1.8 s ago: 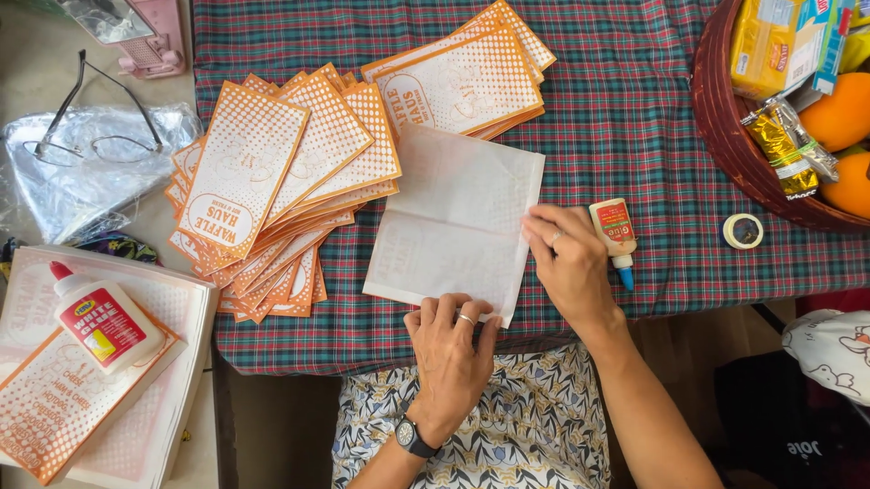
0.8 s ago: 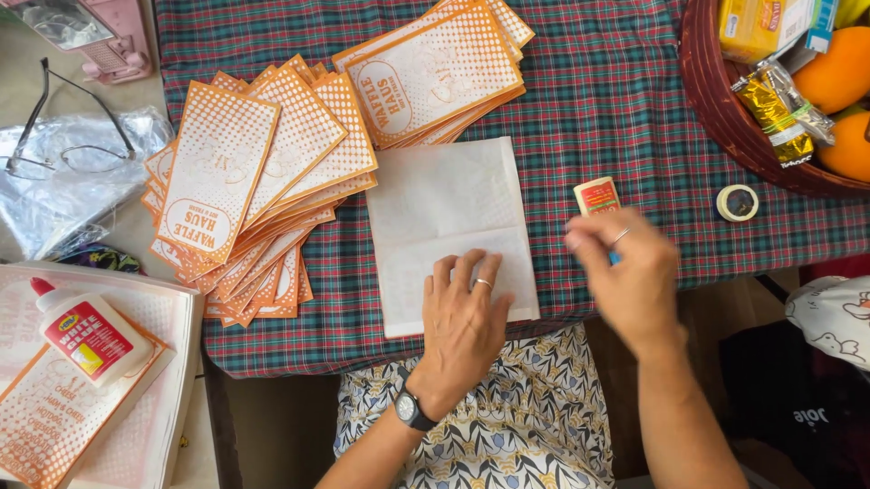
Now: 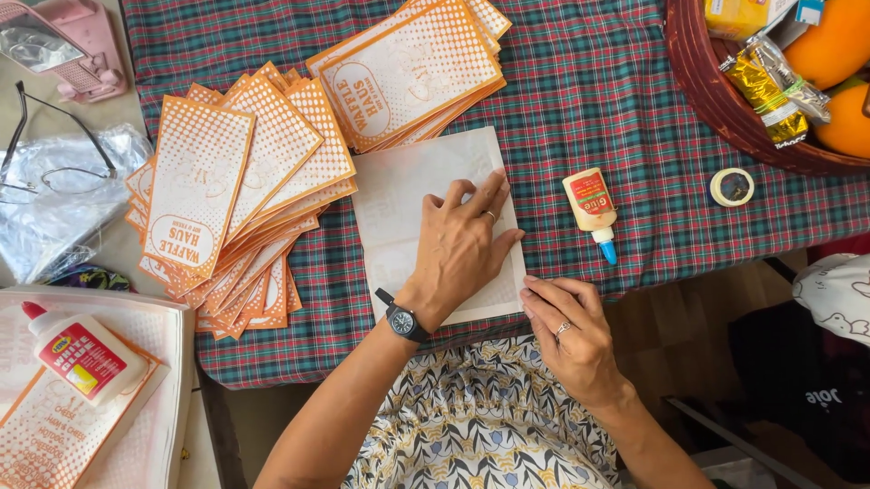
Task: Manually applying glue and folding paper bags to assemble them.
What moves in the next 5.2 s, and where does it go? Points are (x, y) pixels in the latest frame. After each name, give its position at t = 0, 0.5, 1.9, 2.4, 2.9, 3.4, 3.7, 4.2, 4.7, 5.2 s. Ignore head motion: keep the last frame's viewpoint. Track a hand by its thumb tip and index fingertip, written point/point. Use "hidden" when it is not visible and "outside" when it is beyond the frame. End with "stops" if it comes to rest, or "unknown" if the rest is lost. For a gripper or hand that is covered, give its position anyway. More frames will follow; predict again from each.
small glue bottle with blue nozzle: (591, 208) (591, 208) (576, 237) (614, 284) (576, 295) (437, 333) (562, 273) (625, 220) (584, 253) (594, 262)
left hand: (521, 231)/(503, 183) (523, 248)/(506, 183) (505, 258)/(492, 212) (517, 254)/(504, 230) (503, 248)/(497, 242) (499, 248)/(500, 239) (478, 202)/(477, 194) (447, 175)/(428, 155) (457, 183)/(431, 135) (454, 182)/(431, 133)
right hand: (524, 304)/(521, 289) (605, 233)/(608, 219) (564, 239)/(578, 229) (607, 290)/(625, 274) (562, 301)/(581, 283) (432, 343)/(434, 317) (561, 273)/(572, 261) (629, 207)/(644, 189) (579, 249)/(602, 226) (593, 257)/(614, 234)

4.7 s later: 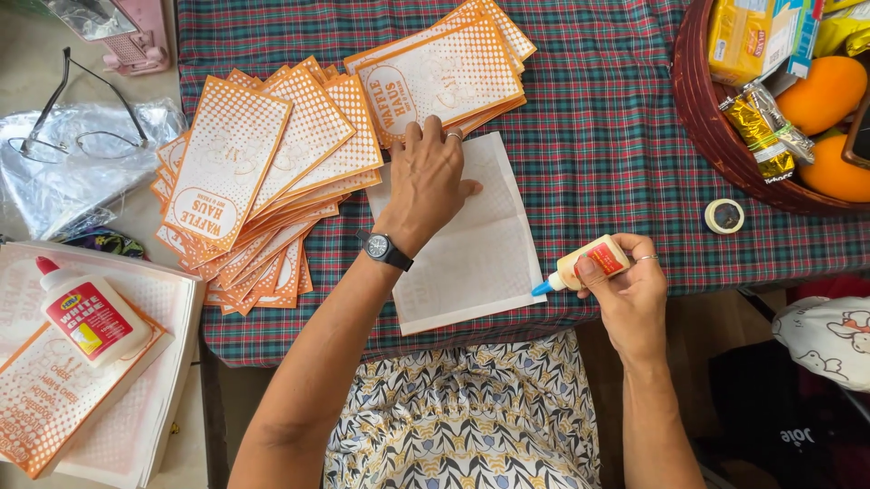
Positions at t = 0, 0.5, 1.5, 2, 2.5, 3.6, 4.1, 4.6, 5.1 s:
small glue bottle with blue nozzle: (587, 265) (595, 275) (650, 235) (651, 227) stops
orange and white Waffle Haus paper bag: (455, 234) (450, 236) (460, 258) (464, 259) (463, 260) (470, 257) stops
left hand: (472, 190)/(452, 142) (469, 189)/(452, 141) (485, 231)/(507, 218) (493, 308)/(505, 296) (488, 310)/(499, 300) (419, 289)/(432, 288) (406, 295)/(422, 274) (413, 294)/(421, 281) (414, 291)/(423, 271)
right hand: (583, 260)/(605, 241) (595, 269)/(616, 250) (653, 224)/(683, 195) (523, 321)/(520, 307) (520, 313)/(518, 308) (519, 310)/(518, 314) (521, 320)/(522, 313) stops

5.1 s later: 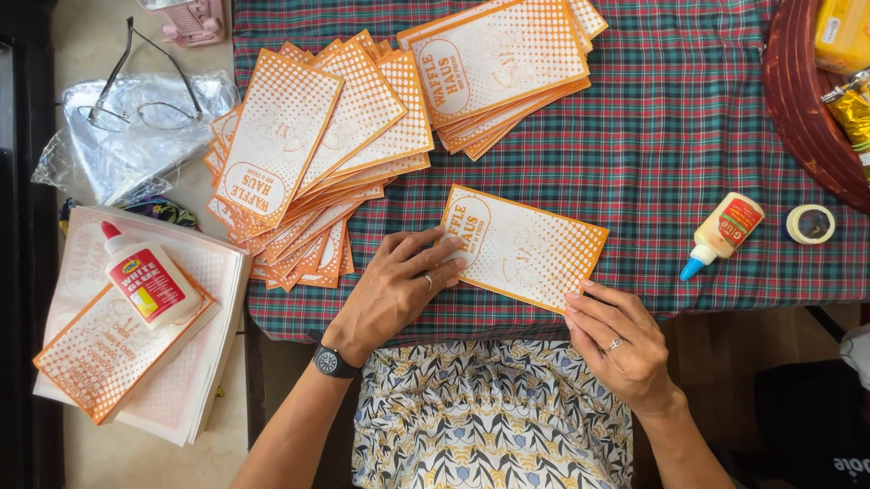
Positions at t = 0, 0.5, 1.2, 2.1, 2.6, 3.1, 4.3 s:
orange and white Waffle Haus paper bag: (522, 250) (517, 250) (539, 300) (493, 237) (481, 241) (483, 247) (265, 106)
orange and white Waffle Haus paper bag: (499, 62) (499, 62) (499, 62) (499, 62) (499, 62) (499, 62) (503, 209)
left hand: (454, 280)/(466, 260) (428, 310)/(452, 256) (450, 295)/(456, 281) (545, 332)/(552, 305) (534, 249)/(535, 209) (432, 214)/(431, 174) (265, 147)/(247, 86)
right hand: (565, 318)/(568, 310) (569, 321)/(563, 307) (663, 283)/(658, 281) (619, 226)/(614, 194) (549, 281)/(550, 233) (532, 283)/(544, 229) (560, 256)/(521, 232)

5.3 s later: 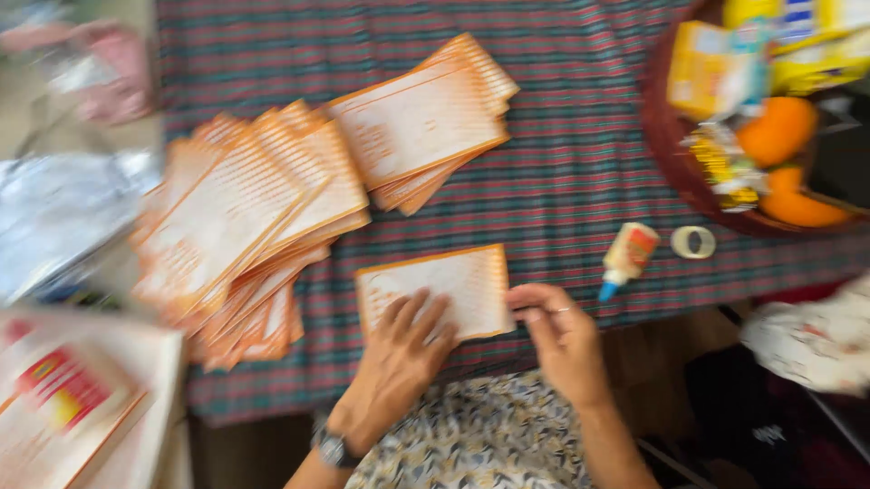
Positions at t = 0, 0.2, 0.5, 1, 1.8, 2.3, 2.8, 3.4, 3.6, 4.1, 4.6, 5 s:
small glue bottle with blue nozzle: (628, 257) (628, 257) (628, 257) (628, 257) (628, 257) (627, 257) (546, 267) (552, 288) (566, 314) (560, 330) (599, 322) (554, 336)
orange and white Waffle Haus paper bag: (435, 295) (426, 300) (432, 298) (427, 301) (432, 303) (434, 302) (434, 303) (434, 305) (434, 304) (431, 291) (430, 282) (425, 271)
left hand: (450, 343)/(452, 331) (437, 341)/(439, 332) (431, 326)/(431, 318) (416, 308)/(414, 303) (458, 342)/(475, 303) (477, 315)/(461, 277) (487, 321)/(460, 279) (491, 324)/(461, 279) (492, 323)/(462, 270) (489, 312)/(463, 252) (492, 303)/(464, 249) (507, 302)/(467, 248)
right hand: (529, 309)/(515, 296) (520, 311)/(509, 311) (515, 317)/(498, 305) (497, 319)/(473, 301) (521, 309)/(478, 277) (607, 251)/(641, 229) (543, 270)/(558, 254) (549, 287)/(558, 277) (563, 316)/(573, 304) (559, 334)/(573, 317) (610, 329)/(623, 318) (554, 344)/(568, 324)

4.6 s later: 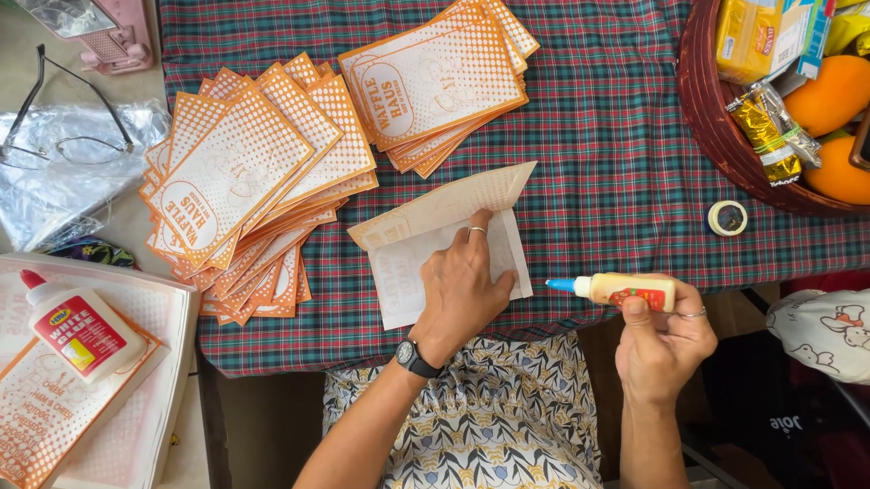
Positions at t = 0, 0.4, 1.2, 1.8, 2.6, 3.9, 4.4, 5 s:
small glue bottle with blue nozzle: (621, 291) (573, 303) (453, 314) (616, 247) (603, 238) stops
orange and white Waffle Haus paper bag: (446, 244) (441, 233) (452, 256) (456, 269) (447, 264) (453, 254) (452, 253) (486, 336)
left hand: (509, 269)/(483, 211) (525, 268)/(485, 210) (491, 238)/(493, 232) (512, 367)/(505, 360) (404, 328)/(418, 307) (412, 305)/(410, 275) (410, 303)/(422, 289) (410, 325)/(415, 311)
right hand: (632, 298)/(648, 288) (572, 311)/(589, 291) (455, 318)/(462, 300) (637, 221)/(651, 218) (528, 302)/(520, 292) (519, 296)/(510, 293) (530, 284)/(519, 278) (569, 300)/(575, 281)

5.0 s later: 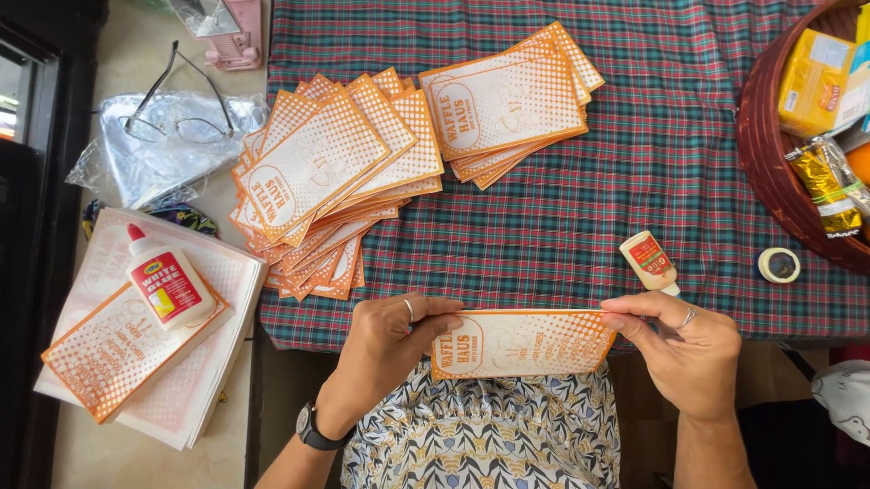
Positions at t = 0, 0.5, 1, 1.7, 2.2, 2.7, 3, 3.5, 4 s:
orange and white Waffle Haus paper bag: (523, 342) (519, 306) (473, 287) (466, 294) (465, 295) (470, 292) (472, 296) (441, 313) (314, 173)
orange and white Waffle Haus paper bag: (506, 103) (506, 103) (506, 103) (506, 103) (506, 103) (506, 103) (506, 103) (509, 126) (495, 279)
left hand: (454, 321)/(459, 309) (438, 311)/(447, 296) (497, 378)/(526, 345) (496, 341)/(519, 318) (408, 271)/(395, 239) (530, 325)/(488, 247) (504, 367)/(431, 252) (423, 308)/(446, 281) (420, 235)/(364, 183)
right hand: (607, 320)/(615, 302) (597, 312)/(604, 311) (556, 332)/(540, 321) (526, 305)/(523, 266) (526, 308)/(524, 266) (532, 308)/(530, 260) (537, 294)/(533, 253) (544, 167)/(508, 133) (565, 309)/(561, 265)

